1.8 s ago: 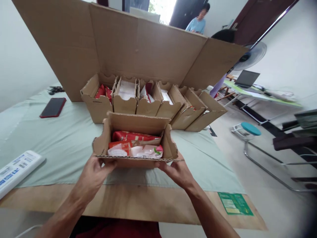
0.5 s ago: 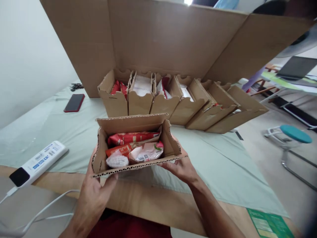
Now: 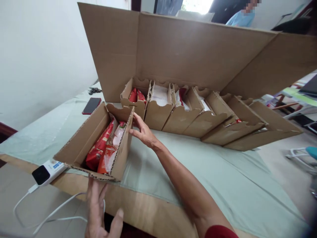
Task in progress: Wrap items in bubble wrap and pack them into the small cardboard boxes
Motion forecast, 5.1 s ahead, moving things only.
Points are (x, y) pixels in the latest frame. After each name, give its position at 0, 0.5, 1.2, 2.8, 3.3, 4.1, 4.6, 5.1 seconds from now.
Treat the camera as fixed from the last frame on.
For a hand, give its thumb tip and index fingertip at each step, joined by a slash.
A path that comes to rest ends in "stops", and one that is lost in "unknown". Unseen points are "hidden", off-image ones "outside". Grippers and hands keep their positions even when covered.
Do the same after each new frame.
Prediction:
small cardboard box with red and pink snack packets: (99, 142) (95, 126) (97, 111) (112, 100) (111, 100) (110, 100) (112, 106) (112, 106)
left hand: (116, 199)/(93, 178) (114, 162)/(89, 145) (115, 139)/(97, 125) (100, 95)/(102, 97) unknown
right hand: (128, 131)/(127, 111) (122, 132)/(118, 122) (110, 136)/(113, 125) (136, 112)/(133, 101) (142, 104)/(137, 104) (144, 107)/(140, 100) (153, 130)/(148, 121) (169, 170)/(165, 161)

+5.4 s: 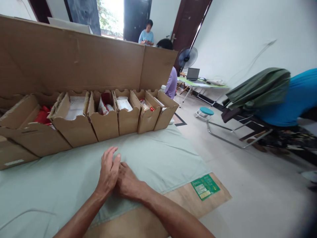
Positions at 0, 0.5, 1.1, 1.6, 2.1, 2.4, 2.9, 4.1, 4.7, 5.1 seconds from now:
curled bubble wrap piece: hidden hidden hidden (157, 124) (102, 188) (97, 189) (98, 188) (79, 168) (66, 172) (67, 169)
bubble wrap piece: (124, 104) (124, 104) (124, 104) (124, 104) (124, 104) (124, 104) (124, 104) (131, 104) (97, 152) (110, 156)
left hand: (118, 155)/(120, 148) (97, 168)/(100, 162) (109, 172)/(114, 166) (111, 170)/(109, 156) (93, 162)/(91, 157) (94, 184)/(94, 172) (92, 180)/(98, 172) (73, 175)/(74, 162) (60, 175)/(55, 160) (88, 179)/(88, 166)
right hand: (110, 182)/(103, 178) (167, 104)/(165, 106) (159, 112)/(161, 110) (172, 116)/(173, 115) (149, 125)/(148, 126) (150, 109)/(148, 112) unknown

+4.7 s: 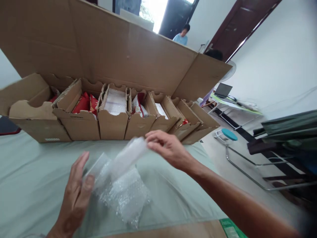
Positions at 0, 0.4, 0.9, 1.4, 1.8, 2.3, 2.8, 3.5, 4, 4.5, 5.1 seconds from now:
curled bubble wrap piece: (99, 171) (97, 165) (90, 173) (90, 170) (86, 170) (79, 172) (74, 167) (89, 167) (92, 162) stops
bubble wrap piece: (129, 195) (132, 197) (120, 201) (127, 199) (114, 209) (123, 210) (115, 207) (130, 203) (129, 200) (129, 201) (131, 203)
bubble wrap piece: (129, 156) (139, 164) stops
bubble wrap piece: hidden (141, 105) (133, 135) (116, 160) (99, 169) hidden hidden hidden hidden hidden hidden
bubble wrap piece: (116, 102) (116, 102) (116, 102) (115, 99) (121, 89) (110, 172) (101, 170) hidden hidden hidden hidden
left hand: (94, 172)/(90, 154) (114, 183)/(118, 169) (104, 188)/(85, 165) (112, 182)/(115, 171) (92, 182)/(73, 161) (110, 181)/(104, 160) (103, 180)/(96, 160) (115, 185)/(115, 166) (119, 184)/(116, 163) (117, 186)/(115, 164) (116, 185)/(115, 164)
right hand: (154, 135)/(153, 136) (146, 111)/(146, 109) (150, 133)/(145, 128) (120, 110)/(119, 109) (129, 96)/(129, 97) (87, 103)/(86, 108) (82, 112)/(80, 114) (91, 118)/(91, 120) (46, 106)/(53, 106) (41, 112)/(45, 114) (51, 104)/(46, 110)

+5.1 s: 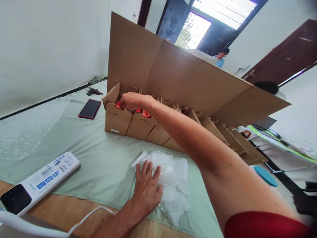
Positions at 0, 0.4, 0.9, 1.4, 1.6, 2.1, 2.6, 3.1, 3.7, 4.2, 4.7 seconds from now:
small cardboard box with Super Meal carton: (249, 147) (249, 147) (249, 147) (249, 147) (249, 147) (249, 147) (249, 147) (249, 147) (249, 147) (245, 160) (265, 198)
long bubble wrap sheet: hidden (126, 103) (184, 183) (182, 189) (175, 186) (147, 162) (64, 118) (66, 118) hidden hidden hidden
bundle of bubble wrap pieces: hidden hidden (155, 185) (171, 190) (169, 187) (145, 170) (64, 123) (64, 122) hidden hidden hidden
left hand: (162, 186)/(159, 167) (162, 186)/(159, 167) (147, 180)/(149, 164) (164, 181)/(152, 155) (167, 187)/(155, 159) (143, 168)/(139, 148) unknown
right hand: (130, 108)/(123, 111) (128, 97)/(125, 98) (207, 166)/(207, 169) (208, 201)/(206, 177) (179, 206)/(185, 173) (146, 178)/(150, 150) (74, 130)/(82, 109) (82, 132)/(86, 117) (175, 201)/(170, 194) (257, 170)/(252, 160) (268, 204)/(268, 210)

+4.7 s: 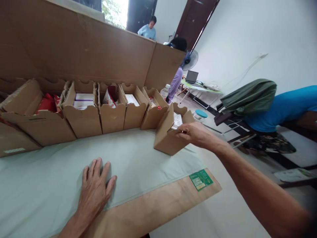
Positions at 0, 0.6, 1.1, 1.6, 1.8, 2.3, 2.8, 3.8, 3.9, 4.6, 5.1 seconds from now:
small cardboard box with Super Meal carton: (173, 130) (138, 148) (139, 141) (138, 138) (140, 139) (133, 125) stops
long bubble wrap sheet: hidden hidden hidden hidden hidden outside outside (45, 183) (86, 176) (121, 180) (112, 172)
left hand: (111, 175)/(108, 164) (115, 176)/(104, 155) (118, 164)/(116, 151) (120, 162)/(117, 153) (118, 165)/(115, 150) (107, 163)/(106, 146) (95, 194)/(92, 175) unknown
right hand: (178, 133)/(179, 138) (143, 106)/(136, 109) (156, 122)/(156, 113) (159, 120)/(157, 115) (163, 154)/(158, 143) (152, 146)/(151, 141) (70, 184)/(64, 189) (69, 165)/(85, 166) (107, 158)/(110, 160) (146, 171)/(139, 168) (141, 179)/(137, 183)

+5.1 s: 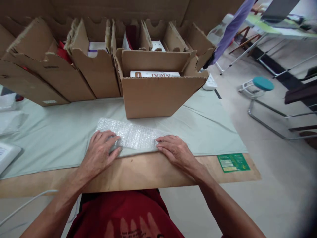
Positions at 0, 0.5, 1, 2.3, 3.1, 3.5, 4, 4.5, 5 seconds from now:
long bubble wrap sheet: (130, 135) (132, 138) (157, 168) (126, 146) (126, 147) (128, 145) (133, 145) (126, 145) (129, 145)
left hand: (117, 145)/(120, 138) (126, 148)/(128, 137) (135, 159)/(138, 139) (83, 136)/(78, 123) (101, 144)/(91, 130) (122, 143)/(118, 127) (109, 145)/(105, 129) (115, 174)/(120, 153) (87, 157)/(87, 157)
right hand: (159, 146)/(154, 149) (163, 145)/(157, 148) (179, 165)/(175, 171) (166, 127)/(167, 117) (154, 139)/(157, 124) (132, 140)/(134, 124) (169, 141)/(171, 127) (166, 163)/(157, 161) (176, 157)/(173, 157)

